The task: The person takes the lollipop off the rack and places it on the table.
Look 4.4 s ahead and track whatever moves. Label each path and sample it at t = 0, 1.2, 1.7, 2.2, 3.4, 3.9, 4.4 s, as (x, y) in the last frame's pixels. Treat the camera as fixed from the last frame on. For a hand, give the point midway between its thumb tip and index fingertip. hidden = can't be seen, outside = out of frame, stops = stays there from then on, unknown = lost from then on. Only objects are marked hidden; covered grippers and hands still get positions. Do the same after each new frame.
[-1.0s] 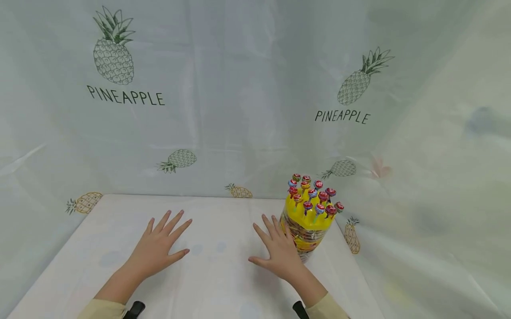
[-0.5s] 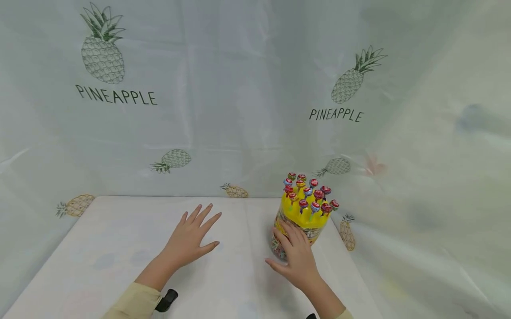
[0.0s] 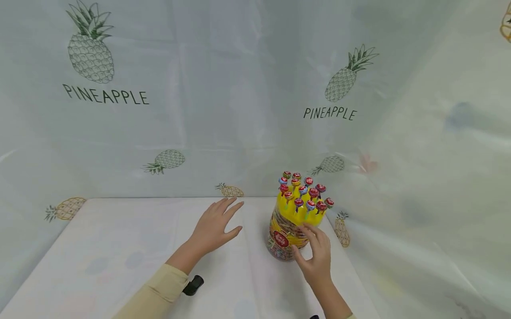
green lollipop: (287, 175) (287, 175) (287, 175) (287, 175) (288, 174) (275, 166) (251, 191)
left hand: (242, 217) (269, 197) (274, 181) (289, 175) (291, 174) (275, 165) (252, 192)
right hand: (299, 238) (306, 219) (306, 218) (306, 219) (325, 210) (319, 205) (320, 207)

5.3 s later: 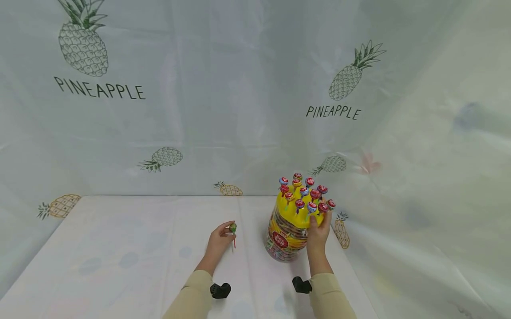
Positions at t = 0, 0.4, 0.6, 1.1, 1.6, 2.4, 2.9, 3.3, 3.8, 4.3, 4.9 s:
green lollipop: (232, 229) (237, 237) stops
blue lollipop: (283, 182) (283, 182) (283, 182) (283, 182) (283, 182) (283, 182) (283, 182) (283, 182) (284, 183) (282, 179) (255, 185)
left hand: (235, 232) (239, 240) (238, 242) (239, 243) (238, 243) (256, 211) (273, 188) (285, 183) (290, 184) (287, 181) (259, 187)

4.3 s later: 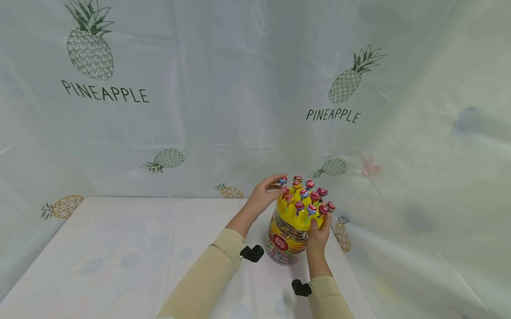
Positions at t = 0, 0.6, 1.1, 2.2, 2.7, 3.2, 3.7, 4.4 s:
blue lollipop: (283, 182) (255, 187) (241, 205) (229, 235) (228, 240) stops
left hand: (287, 183) (260, 189) (244, 207) (230, 239) (231, 243) (231, 245) (231, 245) (230, 231)

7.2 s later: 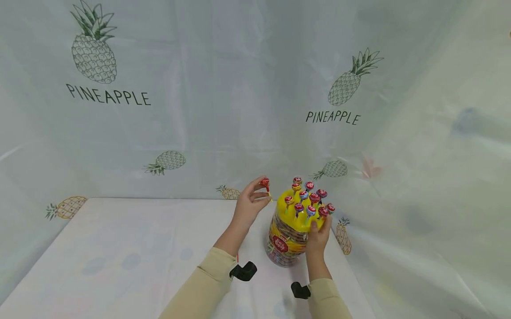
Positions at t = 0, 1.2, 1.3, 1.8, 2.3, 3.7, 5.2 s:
red lollipop: (264, 183) (218, 226) (218, 228) (216, 237) (220, 242) stops
left hand: (269, 187) (221, 229) (219, 232) (218, 243) (222, 246) stops

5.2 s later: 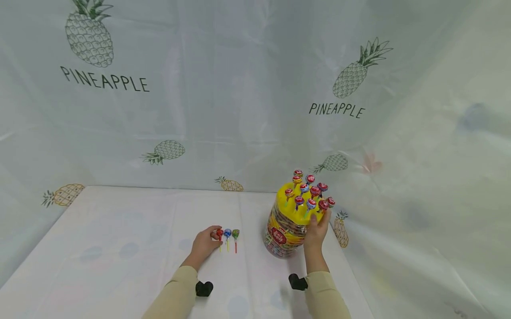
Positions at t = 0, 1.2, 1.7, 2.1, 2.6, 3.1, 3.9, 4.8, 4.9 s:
orange lollipop: (289, 192) (289, 192) (289, 192) (289, 194) (289, 193) (276, 188) (239, 209) (212, 228) (211, 229)
left hand: (221, 238) (272, 205) (288, 201) (294, 204) (297, 202) (280, 196) (242, 214) (213, 234) (212, 236)

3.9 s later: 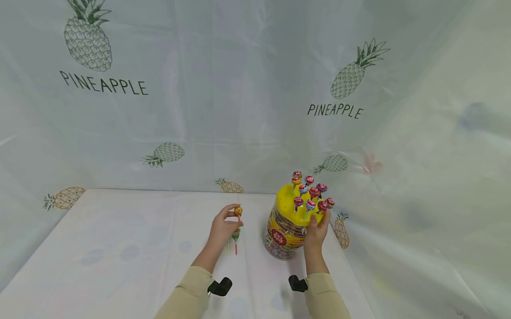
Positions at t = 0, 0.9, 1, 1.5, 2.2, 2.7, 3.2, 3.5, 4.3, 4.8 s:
orange lollipop: (238, 211) (212, 230) (211, 231) stops
left hand: (242, 216) (213, 236) (212, 238) (211, 240) (212, 240) (215, 226) (246, 197) (266, 189) (297, 178) (303, 176)

